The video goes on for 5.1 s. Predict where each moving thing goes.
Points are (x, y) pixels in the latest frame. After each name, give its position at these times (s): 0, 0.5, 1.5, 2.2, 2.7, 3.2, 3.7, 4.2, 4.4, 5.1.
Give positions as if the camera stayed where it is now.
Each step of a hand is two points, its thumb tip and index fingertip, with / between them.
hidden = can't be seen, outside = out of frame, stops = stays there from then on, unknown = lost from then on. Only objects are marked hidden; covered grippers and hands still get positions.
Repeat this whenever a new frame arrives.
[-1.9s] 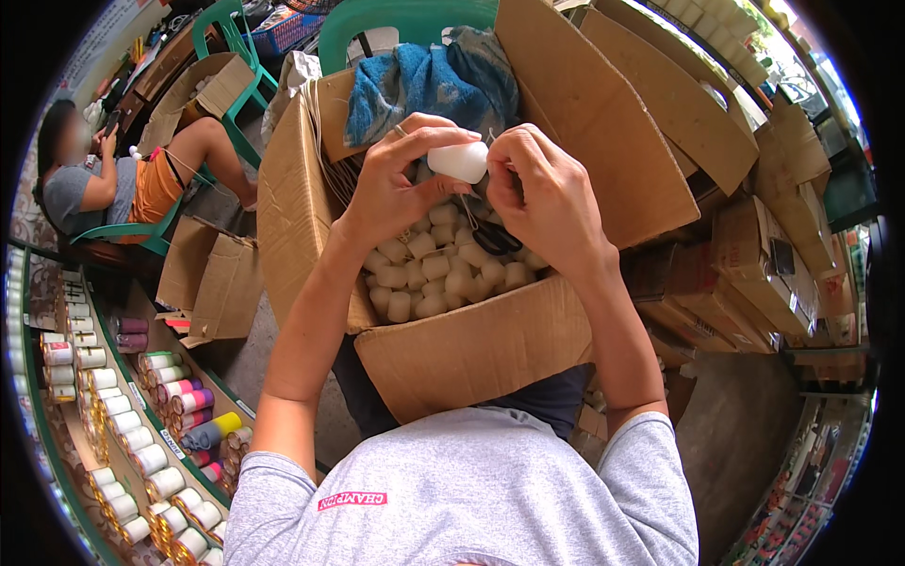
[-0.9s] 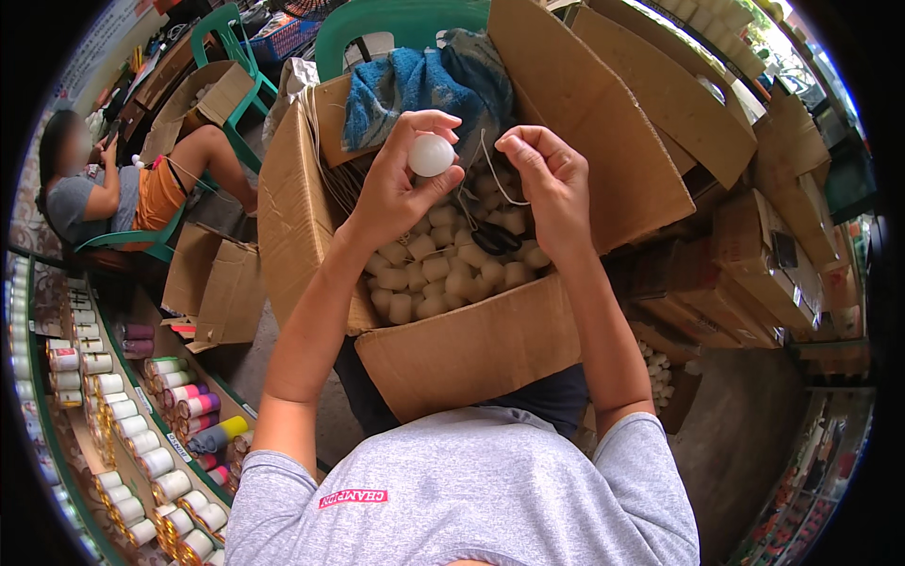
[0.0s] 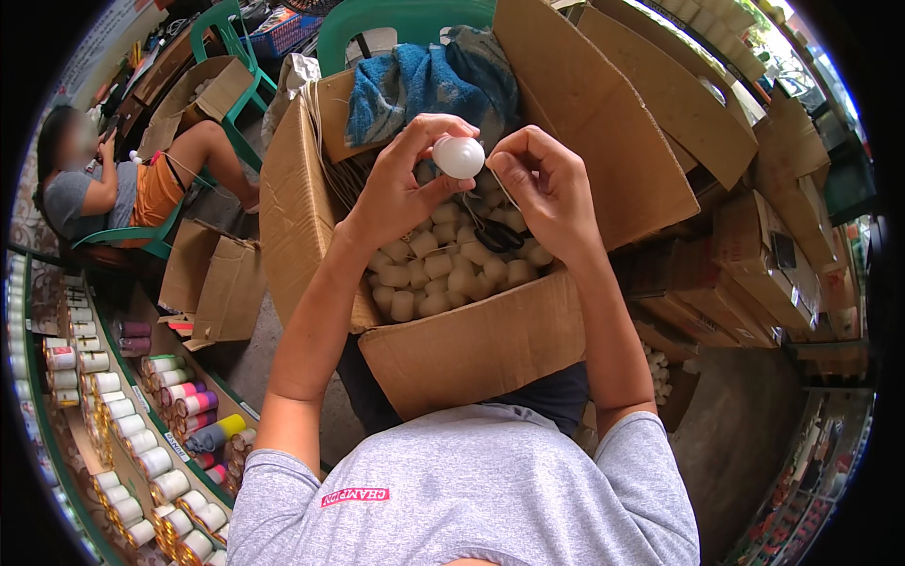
small white candle: (458, 156) (460, 153) (463, 163) (416, 155) (391, 151) (384, 162) (403, 176) (400, 181) stops
white wick string: (502, 185) (533, 162) (519, 177) (472, 172) (447, 100) (427, 123) (429, 118) (422, 124) stops
blue-handled scissors: (489, 231) (489, 231) (489, 231) (489, 231) (492, 230) (511, 232) (506, 237) stops
left hand: (478, 184)/(470, 132) (475, 179)/(472, 129) (471, 186)/(487, 140) (476, 160)/(475, 178) (376, 114)/(390, 118) (365, 107)/(375, 116) (363, 109)/(380, 116) (358, 115)/(377, 121) stops
right hand: (498, 162)/(500, 163) (508, 159)/(500, 144) (502, 163)/(504, 159) (493, 166)/(491, 156) (502, 225)/(498, 223) (526, 251)/(516, 209) (563, 220)/(488, 261) (555, 211)/(481, 262) (554, 210)/(483, 265) (559, 196)/(486, 272)

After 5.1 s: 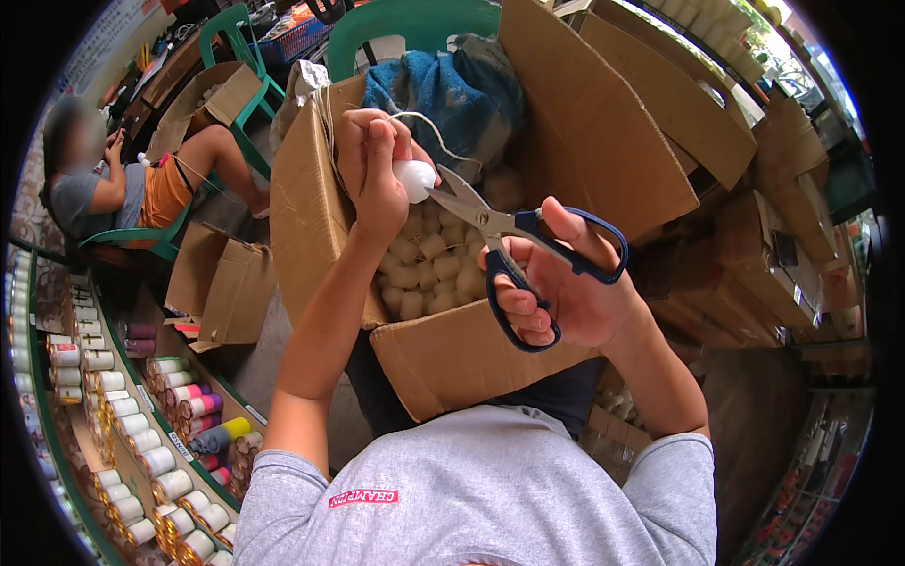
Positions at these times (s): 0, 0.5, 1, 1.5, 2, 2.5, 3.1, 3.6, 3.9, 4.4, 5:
small white candle: (413, 181) (415, 182) (421, 189) (397, 169) (427, 197) (424, 182) (427, 190) (432, 190) (440, 194) (456, 162) (452, 141)
white wick string: (434, 130) (438, 132) (442, 133) (425, 126) (452, 149) (473, 204) (472, 199) (461, 196) (473, 183) (491, 163) (485, 160)
blue-handled scissors: (509, 231) (510, 230) (497, 240) (531, 233) (493, 218) stops
left hand: (376, 121)/(390, 127) (379, 122)/(393, 130) (398, 128)/(406, 139) (360, 103)/(382, 113) (438, 134)/(441, 158) (415, 109)/(426, 135) (426, 120)/(430, 144) (431, 120)/(434, 145) (446, 163)/(447, 146) (471, 180)/(455, 140) (461, 158)/(435, 118)
right hand: (563, 191)/(496, 263) (558, 197)/(495, 267) (521, 219)/(487, 273) (536, 255)/(547, 222) (457, 159)/(463, 150) (472, 206)/(482, 201) (462, 203)/(476, 198) (447, 200)/(455, 196) (476, 181)/(474, 180) (505, 165)/(504, 160) (489, 163)/(491, 156)

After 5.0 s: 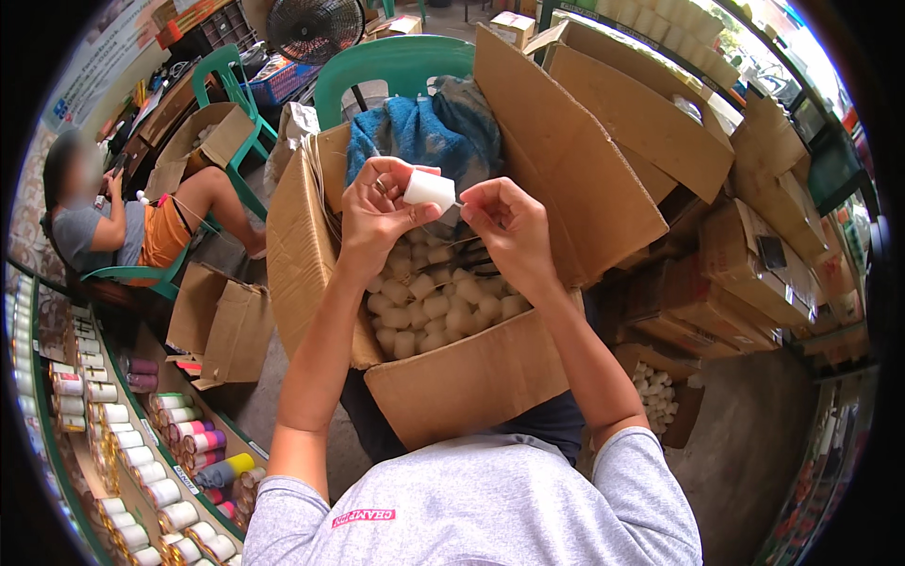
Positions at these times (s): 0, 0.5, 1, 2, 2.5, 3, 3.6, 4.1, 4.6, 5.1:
small white candle: (430, 191) (429, 189) (432, 194) (448, 217) (430, 223) (420, 233) (424, 232) (418, 233) (408, 227) (412, 226)
white wick string: (462, 207) (460, 205) (463, 210) (478, 199) (464, 202) (446, 208) (450, 204) (439, 201) (444, 207) (437, 200)
left hand: (439, 208)/(413, 169) (442, 208)/(416, 167) (445, 212)/(420, 166) (460, 237)/(453, 194) (450, 215)/(455, 214) (438, 210)/(437, 226) (447, 201)/(450, 206) (434, 202)/(432, 200) (438, 208)/(432, 200) (438, 195)/(430, 196)
right hand: (467, 208)/(468, 202) (461, 210)/(464, 210) (463, 211)/(464, 214) (499, 193)/(492, 186) (482, 198)/(484, 195) (468, 204)/(465, 204) (460, 212)/(463, 211) (449, 203)/(449, 199) (440, 208)/(444, 208) (441, 202)/(442, 203)

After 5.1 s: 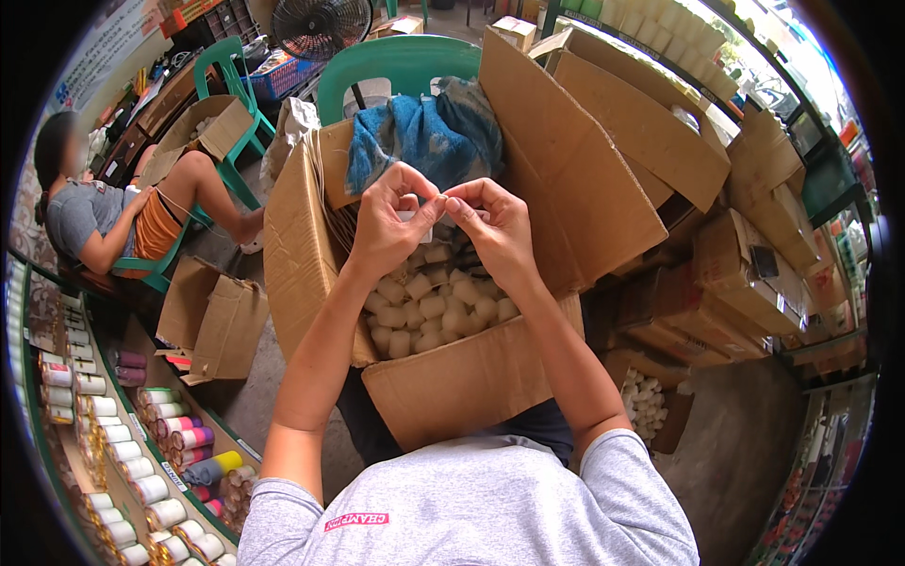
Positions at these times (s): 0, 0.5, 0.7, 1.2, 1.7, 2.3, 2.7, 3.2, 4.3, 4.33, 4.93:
small white candle: (417, 224) (414, 221) (416, 222) (426, 230) (400, 164) (415, 173) (386, 202) (411, 230) (431, 270) (430, 273) (373, 196)
white wick string: (443, 198) (437, 195) (439, 201) (443, 220) (437, 209) (417, 228) (403, 241) (436, 255) hidden hidden (406, 207)
blue-handled scissors: (468, 258) hidden hidden hidden hidden (476, 271) (498, 230) (494, 267) (510, 244) (512, 241) (442, 271)
left hand: (444, 193)/(436, 194) (435, 188)/(431, 187) (429, 181)/(429, 181) (439, 190)/(436, 195) (397, 158)/(416, 135) (420, 174)/(424, 155) (386, 201)/(399, 194) (417, 238)/(426, 224) (441, 275)/(445, 266) (433, 270)/(440, 259) (355, 216)/(374, 175)
right hand: (446, 200)/(448, 202) (436, 200)/(442, 202) (446, 205)/(453, 202) (444, 217)/(451, 212) (439, 204)/(437, 193) (484, 276)/(484, 258) (490, 272)/(501, 232) (486, 288)/(496, 267) (468, 268)/(470, 245) (473, 262)/(475, 239) (472, 252)/(422, 304)

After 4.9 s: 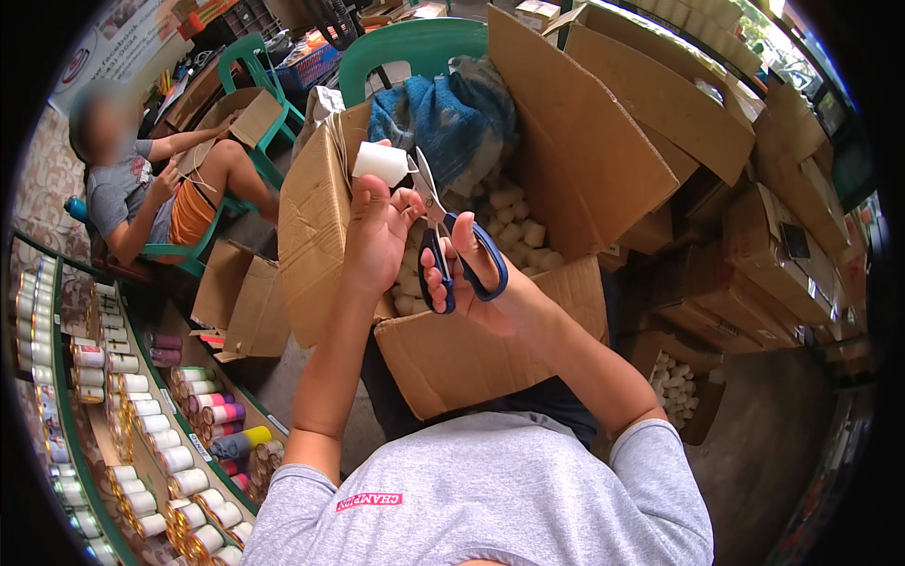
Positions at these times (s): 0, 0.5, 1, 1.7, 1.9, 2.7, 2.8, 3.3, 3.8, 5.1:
small white candle: (380, 164) (475, 223) hidden hidden hidden hidden hidden hidden hidden hidden
blue-handled scissors: (444, 229) (511, 255) stops
small white candle: hidden hidden hidden hidden hidden (460, 118) (463, 117) (454, 126) (463, 131) (438, 125)
left hand: (361, 181)/(383, 146) (486, 242)/(477, 213) (473, 245)/(470, 232) (482, 274)/(481, 249) (479, 230)/(465, 216) (471, 134)/(450, 113) (471, 135)/(456, 106) (461, 133)/(456, 105) (465, 137)/(451, 123) (410, 110)/(447, 122)
right hand: (472, 209)/(429, 263) (491, 217)/(487, 217) (673, 368)/(675, 371) (485, 128)/(487, 132) (521, 97)/(514, 89) (482, 113)/(472, 100) (485, 112)/(475, 100) (479, 124)/(471, 115) (478, 109)/(464, 112) (470, 132)/(460, 120)

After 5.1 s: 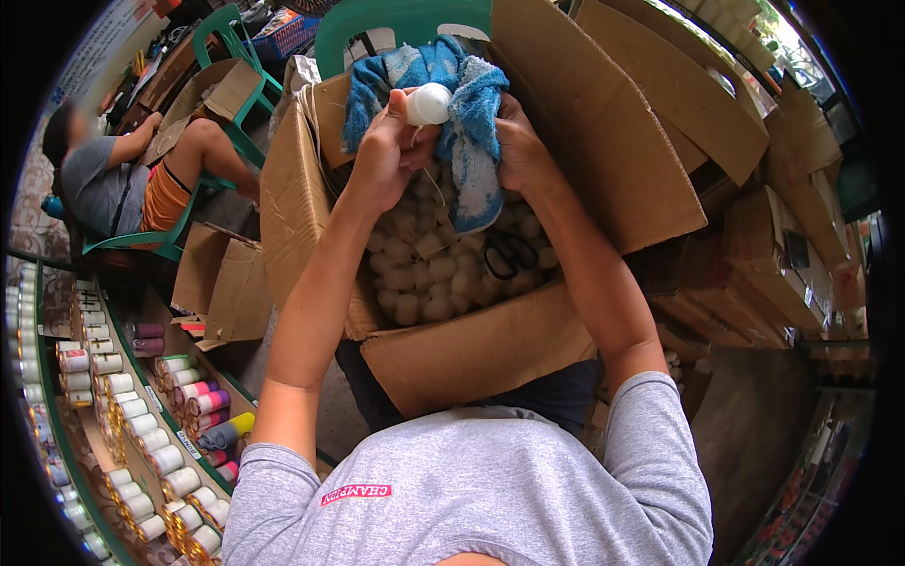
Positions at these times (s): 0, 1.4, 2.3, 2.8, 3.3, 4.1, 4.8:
small white candle: hidden hidden (451, 104) (445, 110) (405, 86) (476, 129) (439, 121)
left hand: (394, 87)/(438, 101) (411, 170)/(405, 153) (466, 123)/(447, 87) (452, 123)/(443, 94) (424, 94)/(394, 81) (471, 135)/(471, 88) (449, 134)/(436, 108)
right hand: (466, 114)/(453, 99) (491, 129)/(491, 113) (472, 106)/(458, 101) (475, 107)/(462, 101) (455, 165)/(435, 130) (489, 101)/(470, 103) (460, 122)/(451, 114)

